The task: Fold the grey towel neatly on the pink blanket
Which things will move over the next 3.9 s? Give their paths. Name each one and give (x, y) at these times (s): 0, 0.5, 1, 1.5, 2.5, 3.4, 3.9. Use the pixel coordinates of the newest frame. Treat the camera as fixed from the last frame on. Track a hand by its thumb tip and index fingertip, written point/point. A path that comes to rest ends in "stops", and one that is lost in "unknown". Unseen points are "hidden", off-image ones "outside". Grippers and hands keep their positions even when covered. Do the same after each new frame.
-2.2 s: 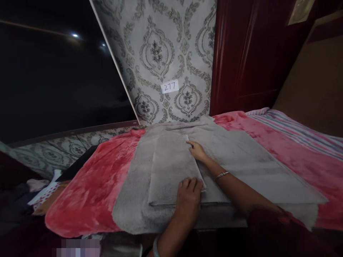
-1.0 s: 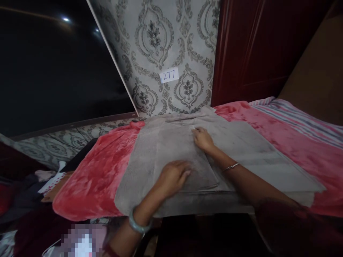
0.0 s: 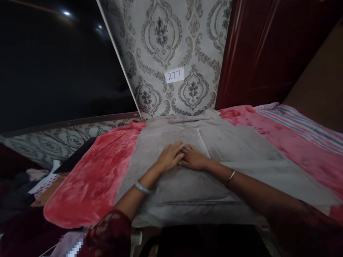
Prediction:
grey plush towel: (226, 165) (226, 165) (226, 165) (226, 165) (216, 165) (226, 162) (201, 161)
left hand: (182, 155)/(185, 145) (178, 147)/(178, 139) (191, 139)/(191, 132) (190, 138)/(190, 131) (208, 158)/(208, 147) (210, 161)/(210, 149) (175, 133)/(184, 137)
right hand: (177, 164)/(171, 153) (193, 226)/(176, 191) (192, 193)/(183, 173) (265, 166)/(255, 156) (275, 152)/(277, 150) (273, 148)/(265, 145) (186, 151)/(180, 133)

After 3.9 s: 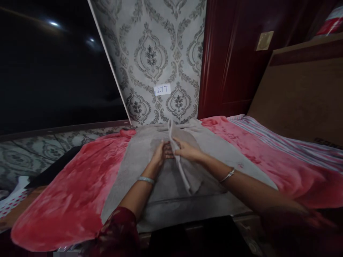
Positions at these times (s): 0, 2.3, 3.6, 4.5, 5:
grey plush towel: (185, 161) (178, 165) (179, 168) (194, 188) (224, 170)
left hand: (164, 139)/(172, 143) (161, 151)/(163, 143) unknown
right hand: (173, 154)/(168, 139) (182, 171)/(176, 169) (163, 209)/(157, 178) unknown

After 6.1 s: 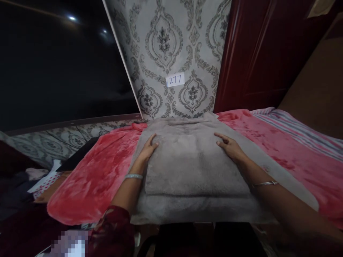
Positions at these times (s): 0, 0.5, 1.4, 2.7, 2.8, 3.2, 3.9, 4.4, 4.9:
right hand: (216, 141)/(213, 133) (217, 143)/(213, 137) (205, 141)/(206, 136) (230, 167)/(229, 157) (218, 167)/(215, 155) (164, 177)/(160, 164) (227, 165)/(225, 153) (171, 162)/(169, 151) (216, 151)/(218, 143)

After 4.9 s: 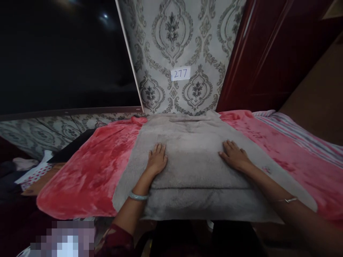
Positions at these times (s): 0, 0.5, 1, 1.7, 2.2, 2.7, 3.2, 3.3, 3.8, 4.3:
left hand: (165, 155)/(165, 145) (175, 148)/(171, 140) (176, 148)/(173, 140) (161, 168)/(164, 158) (161, 167)/(164, 157) (158, 160)/(149, 152) (158, 165)/(149, 156) (156, 167)/(150, 159) (149, 173)/(152, 168) (160, 168)/(166, 162)
right hand: (218, 150)/(219, 142) (179, 144)/(178, 137) (217, 143)/(218, 137) (168, 187)/(168, 168) (235, 188)/(238, 167) (238, 176)/(236, 163) (207, 169)/(200, 157) (194, 162)/(188, 151) (170, 182)/(157, 161) (175, 164)/(163, 146)

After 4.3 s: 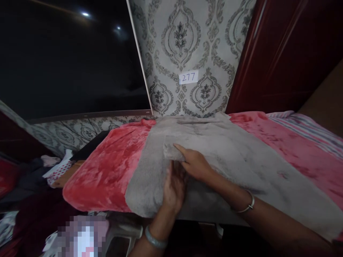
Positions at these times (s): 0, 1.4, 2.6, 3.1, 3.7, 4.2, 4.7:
grey plush towel: (206, 161) (198, 143) (201, 165) stops
left hand: (169, 167)/(174, 162) (216, 181)/(201, 160) (186, 157)/(182, 146) unknown
right hand: (183, 164)/(172, 146) (188, 105)/(192, 100) (231, 158)/(229, 150) (209, 176)/(212, 161) (216, 169)/(212, 156) (214, 174)/(210, 160) (230, 157)/(231, 149)

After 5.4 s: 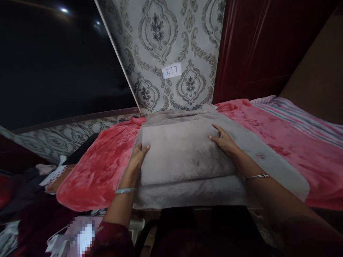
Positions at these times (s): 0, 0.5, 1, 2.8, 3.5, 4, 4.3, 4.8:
grey plush towel: (183, 151) (185, 155) (185, 155) (185, 154) (185, 147) (203, 158) (209, 153) (209, 165)
left hand: (153, 147)/(151, 146) (180, 139)/(177, 130) (170, 140)/(165, 135) unknown
right hand: (208, 138)/(210, 126) (196, 135)/(193, 128) (193, 140)/(190, 134) (212, 140)/(214, 135) (209, 127)/(205, 124) (235, 134)/(233, 134) (236, 172)/(225, 184) (229, 168)/(226, 165)

